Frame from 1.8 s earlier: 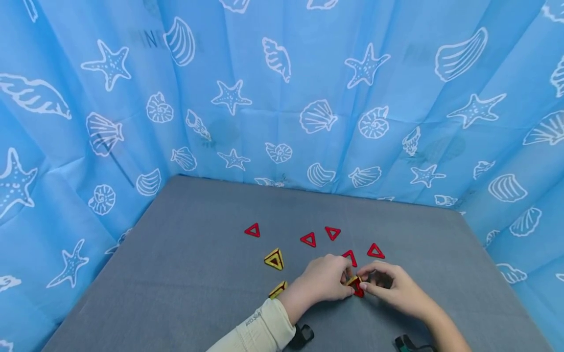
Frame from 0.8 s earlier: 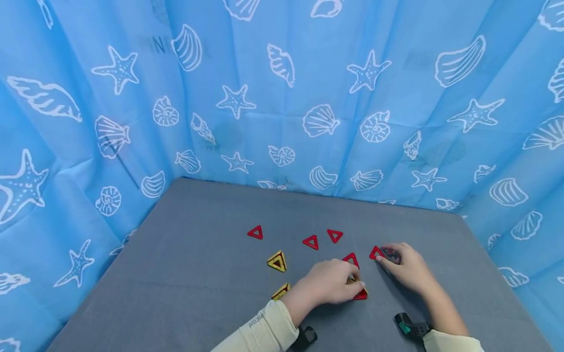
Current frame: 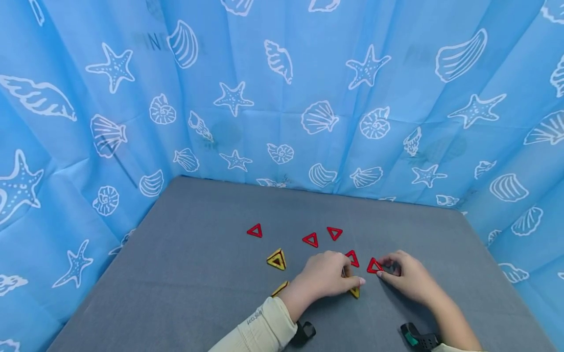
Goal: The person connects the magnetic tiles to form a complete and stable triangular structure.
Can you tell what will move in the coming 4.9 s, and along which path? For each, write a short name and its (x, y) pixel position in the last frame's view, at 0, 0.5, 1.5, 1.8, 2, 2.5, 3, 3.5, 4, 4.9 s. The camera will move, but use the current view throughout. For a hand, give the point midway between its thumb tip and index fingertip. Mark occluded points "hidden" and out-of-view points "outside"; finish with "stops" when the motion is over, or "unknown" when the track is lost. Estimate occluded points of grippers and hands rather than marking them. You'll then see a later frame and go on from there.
red triangular magnetic tile: (374, 266) (369, 286) (363, 282) (361, 281) (362, 280) (362, 281) hidden hidden hidden hidden
red triangular magnetic tile: (352, 258) (352, 258) (352, 258) (352, 258) (352, 258) (352, 258) (352, 258) (350, 259) (347, 256) (339, 258)
red triangular magnetic tile: (311, 240) (311, 240) (311, 240) (311, 240) (311, 240) (311, 240) (311, 240) (313, 242) (313, 241) (315, 258)
left hand: (362, 284) (355, 287) (354, 290) (356, 290) (358, 290) (357, 288) (356, 284) (329, 247) (319, 255) (316, 259)
right hand: (384, 270) (377, 289) (368, 284) (366, 281) (366, 280) (365, 282) (367, 276) (363, 259) (354, 258) (348, 260)

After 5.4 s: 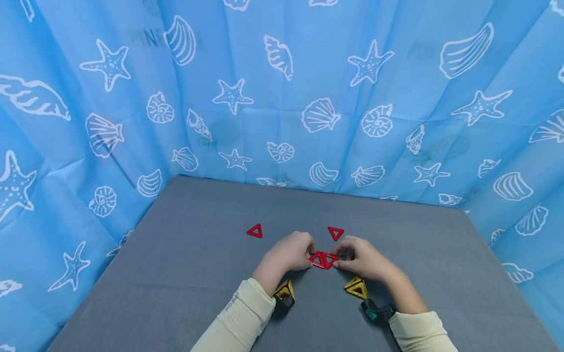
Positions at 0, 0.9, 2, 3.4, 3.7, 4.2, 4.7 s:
red triangular magnetic tile: (256, 232) (256, 232) (257, 231) (280, 233) (300, 239) (311, 247) (312, 251)
left hand: (318, 261) (321, 259) (257, 227) (285, 236) (303, 242) (315, 252) (315, 254)

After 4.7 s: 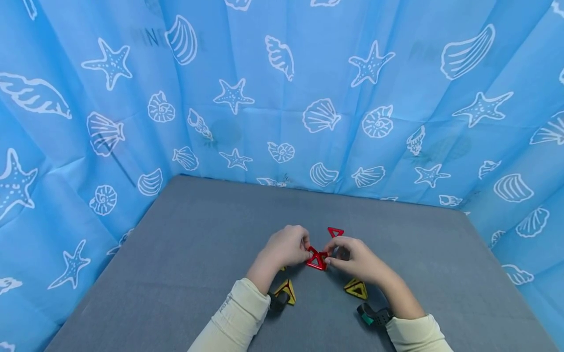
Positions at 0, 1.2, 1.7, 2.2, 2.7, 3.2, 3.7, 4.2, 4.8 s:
red triangular magnetic tile: (323, 257) (322, 259) (322, 260) (321, 260) (319, 260) (315, 256) (313, 255) (312, 255) hidden
red triangular magnetic tile: (336, 232) (336, 232) (336, 232) (336, 232) (333, 233) (334, 232) (334, 235) (333, 247) (327, 259)
left hand: (315, 254) (321, 258) (322, 261) (321, 261) (320, 264) (317, 264) stops
right hand: (331, 259) (328, 258) (329, 260) (332, 256) (341, 241) (340, 233) (341, 237) (339, 249) (333, 262)

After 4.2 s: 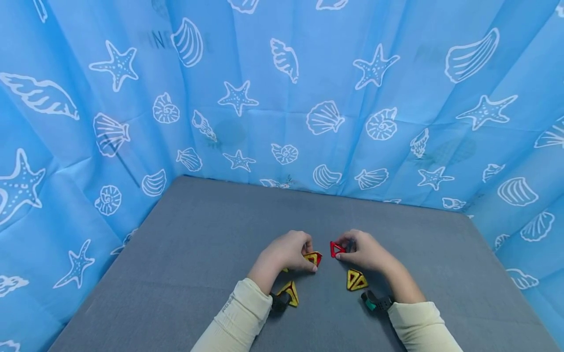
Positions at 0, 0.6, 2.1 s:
red triangular magnetic tile: (336, 249) (330, 261) (324, 259)
right hand: (342, 251) (336, 263) (330, 259)

